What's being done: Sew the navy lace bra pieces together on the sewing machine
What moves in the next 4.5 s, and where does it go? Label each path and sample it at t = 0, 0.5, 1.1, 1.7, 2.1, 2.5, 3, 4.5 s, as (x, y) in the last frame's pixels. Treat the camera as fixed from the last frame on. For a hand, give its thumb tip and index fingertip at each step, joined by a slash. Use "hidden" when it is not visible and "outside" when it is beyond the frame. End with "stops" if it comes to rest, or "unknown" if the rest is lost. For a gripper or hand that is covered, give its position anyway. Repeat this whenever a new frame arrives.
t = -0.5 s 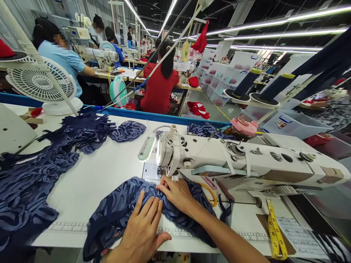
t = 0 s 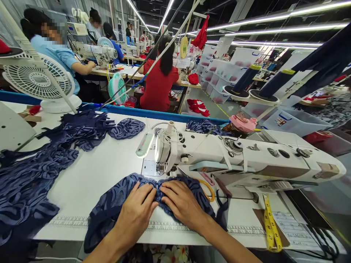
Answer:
left hand: (154, 200)/(157, 189) (149, 200)/(152, 184) (145, 208)/(159, 201) (137, 207)/(148, 198) (135, 207)/(148, 198) (135, 195)/(143, 193) (162, 225)/(160, 203) (148, 196)/(156, 193)
right hand: (164, 197)/(160, 190) (165, 205)/(159, 186) (167, 204)/(159, 199) (174, 205)/(165, 200) (173, 206)/(161, 203) (159, 215)/(148, 213) (156, 182)/(158, 184) (161, 197)/(158, 187)

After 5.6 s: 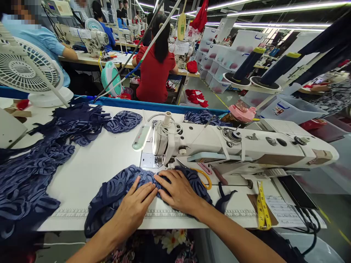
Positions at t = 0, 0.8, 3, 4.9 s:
left hand: (146, 197)/(158, 191) (122, 221)/(131, 210) outside (106, 179)/(117, 174)
right hand: (162, 189)/(155, 177) (191, 230)/(185, 213) unknown

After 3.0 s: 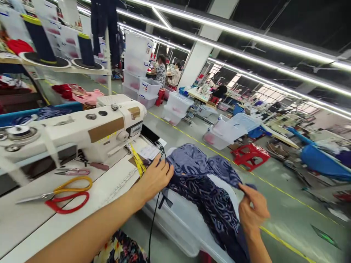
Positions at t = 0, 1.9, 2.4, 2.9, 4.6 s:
right hand: (242, 193)/(233, 185) outside unknown

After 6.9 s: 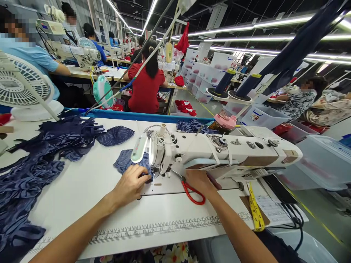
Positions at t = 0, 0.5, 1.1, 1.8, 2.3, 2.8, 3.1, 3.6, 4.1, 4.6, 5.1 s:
left hand: (141, 181)/(151, 179) (154, 180)/(148, 187) (151, 179)/(148, 185) (146, 173)/(146, 180) (146, 175)/(147, 180) (147, 177)/(147, 182) (147, 177)/(146, 182) (146, 175)/(147, 179) (138, 181)/(151, 180) (141, 178)/(151, 179) (138, 181)/(150, 181)
right hand: (182, 168)/(182, 167) (161, 184)/(154, 186) (154, 181)/(154, 186) (166, 187)/(152, 181) (163, 187)/(153, 181) stops

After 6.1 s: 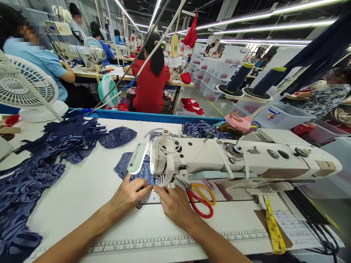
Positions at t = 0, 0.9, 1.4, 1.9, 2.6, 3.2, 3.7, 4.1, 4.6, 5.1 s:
navy lace bra cup piece: (133, 169) (133, 168) (133, 164) (132, 161) (132, 162) (132, 162) (131, 163) (131, 162) (118, 199) (125, 209)
left hand: (141, 186)/(152, 187) (142, 188)/(153, 188) (140, 181)/(151, 183) (141, 180)/(152, 182) (138, 181)/(152, 179) (139, 181)/(153, 180) (139, 183)/(154, 180) (144, 179)/(150, 176) (119, 200)/(122, 203) (125, 212)/(125, 212)

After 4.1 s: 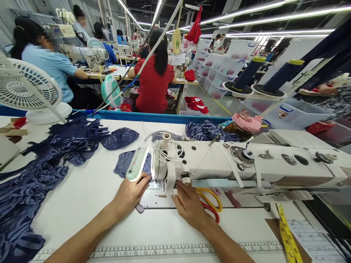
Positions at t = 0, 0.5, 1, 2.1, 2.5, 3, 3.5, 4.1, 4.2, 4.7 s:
navy lace bra cup piece: (132, 165) (119, 204) (125, 216) (103, 181) (103, 181) (92, 225) outside outside outside outside
navy lace bra cup piece: (120, 138) (120, 138) (120, 138) (123, 137) (125, 162) (124, 196) (139, 227) (118, 222) (120, 215) (121, 217)
left hand: (145, 183)/(152, 180) (119, 206)/(122, 209) (125, 219)/(125, 219) (117, 155)/(118, 156) (112, 179)/(114, 181) (110, 249)/(110, 255) outside (140, 239)/(139, 242) (144, 233)/(143, 236) (143, 227)/(141, 230)
right hand: (176, 191)/(171, 193) (160, 212)/(150, 206) (127, 230)/(127, 223) (141, 206)/(145, 210) (145, 208)/(143, 202) unknown

